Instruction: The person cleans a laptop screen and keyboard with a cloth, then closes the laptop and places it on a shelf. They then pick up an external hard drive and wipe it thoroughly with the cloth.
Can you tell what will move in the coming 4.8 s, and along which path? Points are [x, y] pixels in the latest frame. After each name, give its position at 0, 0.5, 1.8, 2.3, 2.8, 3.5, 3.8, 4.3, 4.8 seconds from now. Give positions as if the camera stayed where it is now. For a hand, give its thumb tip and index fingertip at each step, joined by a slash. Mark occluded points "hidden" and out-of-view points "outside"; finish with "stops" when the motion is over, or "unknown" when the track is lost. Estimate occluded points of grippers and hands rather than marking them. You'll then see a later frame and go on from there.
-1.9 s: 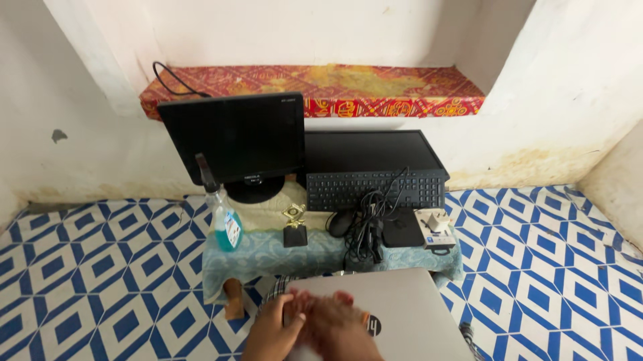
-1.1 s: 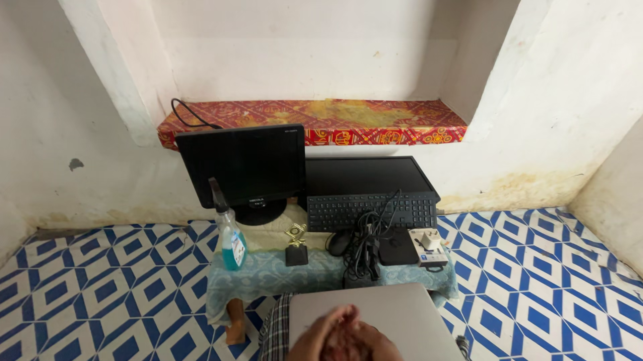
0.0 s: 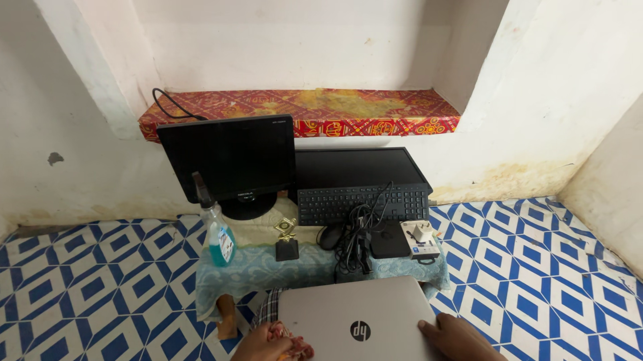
silver HP laptop: [360, 330] [363, 329] [388, 246] [395, 218] [405, 113] [400, 108] [400, 109] [402, 101] [401, 103]
red patterned cloth: [289, 343] [290, 350] [310, 272] [325, 247] [350, 141] [353, 131] [354, 130] [361, 124] [360, 127]
left hand: [289, 342]/[281, 339] [289, 346]/[291, 346] [317, 280]/[316, 255] [331, 244]/[328, 237] [356, 133]/[358, 133] [359, 121]/[349, 131] [362, 122]/[346, 123] [370, 123]/[360, 118] [364, 138]/[358, 124]
right hand: [421, 324]/[439, 342] [425, 318]/[441, 341] [461, 262]/[464, 270] [465, 241]/[469, 245] [465, 133]/[460, 137] [478, 118]/[474, 130] [478, 119]/[472, 128] [457, 127]/[445, 137] [453, 128]/[441, 141]

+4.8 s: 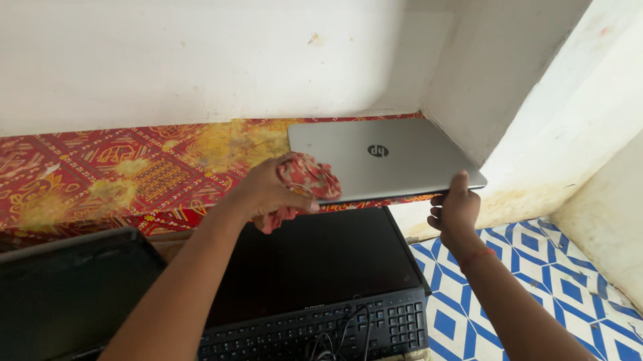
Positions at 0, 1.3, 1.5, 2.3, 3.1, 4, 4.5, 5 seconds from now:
silver HP laptop: [379, 154] [375, 149] [374, 144] [383, 140] stops
red patterned cloth: [304, 182] [297, 179] [297, 175] [298, 168] outside outside outside outside
bundle of black cables: [327, 346] [327, 346] [327, 346] [327, 346] [327, 346] outside outside outside
left hand: [312, 209]/[304, 171] [304, 204]/[296, 162] [302, 199]/[292, 157] [308, 189]/[287, 151] outside outside outside outside
right hand: [461, 172]/[441, 191] [457, 166]/[441, 190] [455, 158]/[442, 181] [425, 199]/[428, 198] outside outside outside outside

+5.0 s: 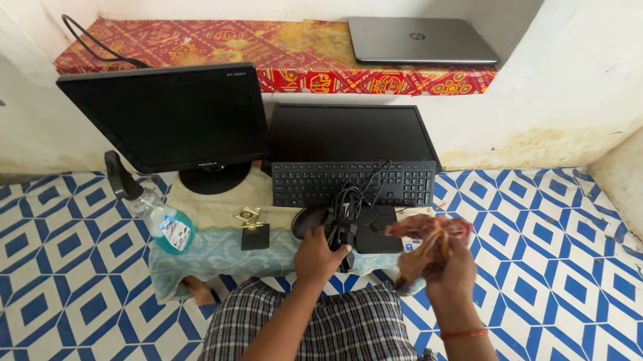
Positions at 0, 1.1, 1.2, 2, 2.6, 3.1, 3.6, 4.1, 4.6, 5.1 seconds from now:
red patterned cloth: [430, 239] [439, 238] [437, 238] [416, 238] [423, 239] [439, 261] [430, 255] [429, 245] [425, 248] [418, 249]
bundle of black cables: [345, 219] [342, 211] [340, 208] [338, 157] [313, 150] [287, 161] [269, 175] [257, 191] [253, 194] [253, 198]
black wired mouse: [309, 220] [309, 220] [309, 220] [312, 218] [315, 196] [307, 203] [311, 200] [315, 204] stops
left hand: [348, 249]/[322, 228] [345, 232]/[323, 214] [343, 231]/[321, 212] [335, 187]/[313, 152] [298, 175]/[288, 141] [267, 184]/[264, 151] [249, 193]/[252, 168] [238, 206]/[242, 186] [236, 209]/[240, 182] [239, 206]/[244, 195]
right hand: [452, 238]/[445, 230] [460, 236]/[442, 217] [458, 237]/[440, 218] [435, 234]/[416, 223] [442, 231]/[411, 222] [461, 247]/[455, 246] [454, 241]/[443, 237] [451, 230]/[436, 223] [448, 234]/[436, 229] [441, 237]/[428, 232]

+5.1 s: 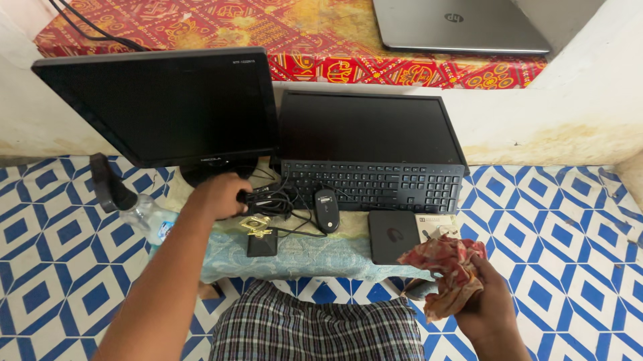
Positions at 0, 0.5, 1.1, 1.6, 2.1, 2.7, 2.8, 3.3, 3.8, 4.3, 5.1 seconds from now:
red patterned cloth: [447, 269] [438, 270] [512, 274] [498, 264] [494, 261] [414, 276] [397, 284] [367, 316] [364, 346] [386, 347] outside
black external hard drive: [394, 237] [394, 237] [400, 236] [402, 241] [391, 236] [354, 268] [344, 277] [331, 338] outside outside outside
left hand: [245, 210]/[250, 196] [290, 157]/[288, 151] [400, 280]/[408, 218] [395, 275]/[412, 219] [383, 258]/[403, 229] [336, 302]/[351, 276] [325, 319]/[339, 292] outside outside/[297, 351] outside outside/[296, 349]
right hand: [476, 259]/[458, 250] [465, 258]/[448, 249] [544, 268]/[518, 249] [530, 258]/[527, 253] [524, 254]/[519, 248] [426, 258]/[418, 257] [407, 264]/[396, 264] [351, 322]/[338, 302] [365, 353]/[344, 334] outside outside

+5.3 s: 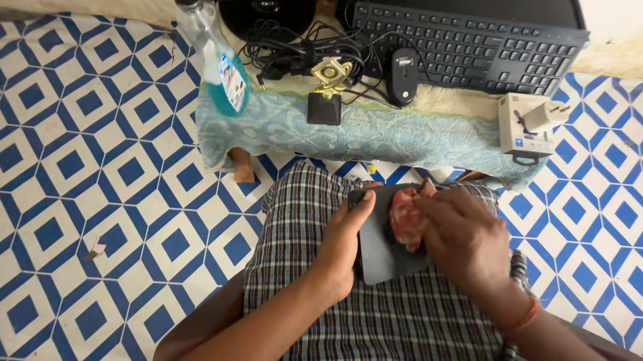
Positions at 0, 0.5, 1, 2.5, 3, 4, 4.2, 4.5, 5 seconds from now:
red patterned cloth: [410, 217] [423, 222] [404, 248] [391, 263] [391, 257] [391, 264] [415, 234] [391, 266] [384, 273]
black external hard drive: [388, 235] [400, 244] [402, 235] [408, 235] [405, 244] [392, 237] [385, 242] [387, 234] [384, 228]
left hand: [368, 196]/[381, 188] [390, 209]/[399, 196] [383, 204]/[404, 196] [376, 210]/[411, 198] [373, 207]/[411, 196] [345, 189]/[397, 181] [330, 185]/[385, 175] [330, 181]/[390, 176] [313, 175]/[381, 168]
right hand: [429, 218]/[420, 200] [431, 225]/[428, 209] [414, 248]/[409, 226] [397, 281]/[394, 269] [395, 267]/[383, 244] [393, 294]/[384, 280] [434, 248]/[422, 234] [394, 293]/[381, 285] [388, 303]/[380, 290]

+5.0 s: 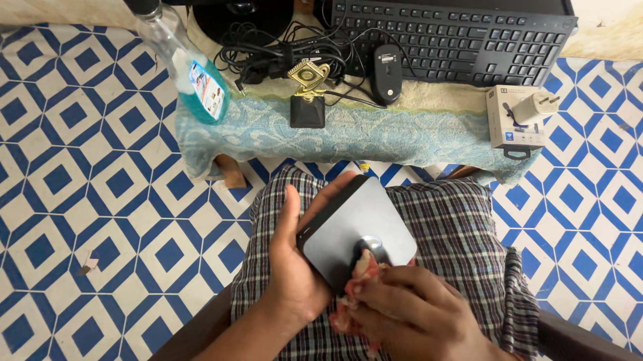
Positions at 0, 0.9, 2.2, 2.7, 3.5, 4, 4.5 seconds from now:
red patterned cloth: [362, 286] [377, 269] [388, 259] [384, 260] [383, 260] [412, 243] [389, 264]
black external hard drive: [359, 239] [342, 229] [363, 254] [363, 256] [363, 254] [360, 251] [367, 259]
left hand: [284, 188]/[354, 177] [264, 181]/[327, 162] [325, 207]/[362, 193] [332, 211]/[366, 198] [329, 209]/[362, 195] [312, 196]/[358, 185] [332, 208]/[376, 195]
right hand: [366, 317]/[357, 305] [384, 278]/[378, 269] [401, 268]/[392, 254] [397, 267]/[387, 255] [398, 267]/[385, 250] [422, 245]/[420, 229] [392, 278]/[386, 265]

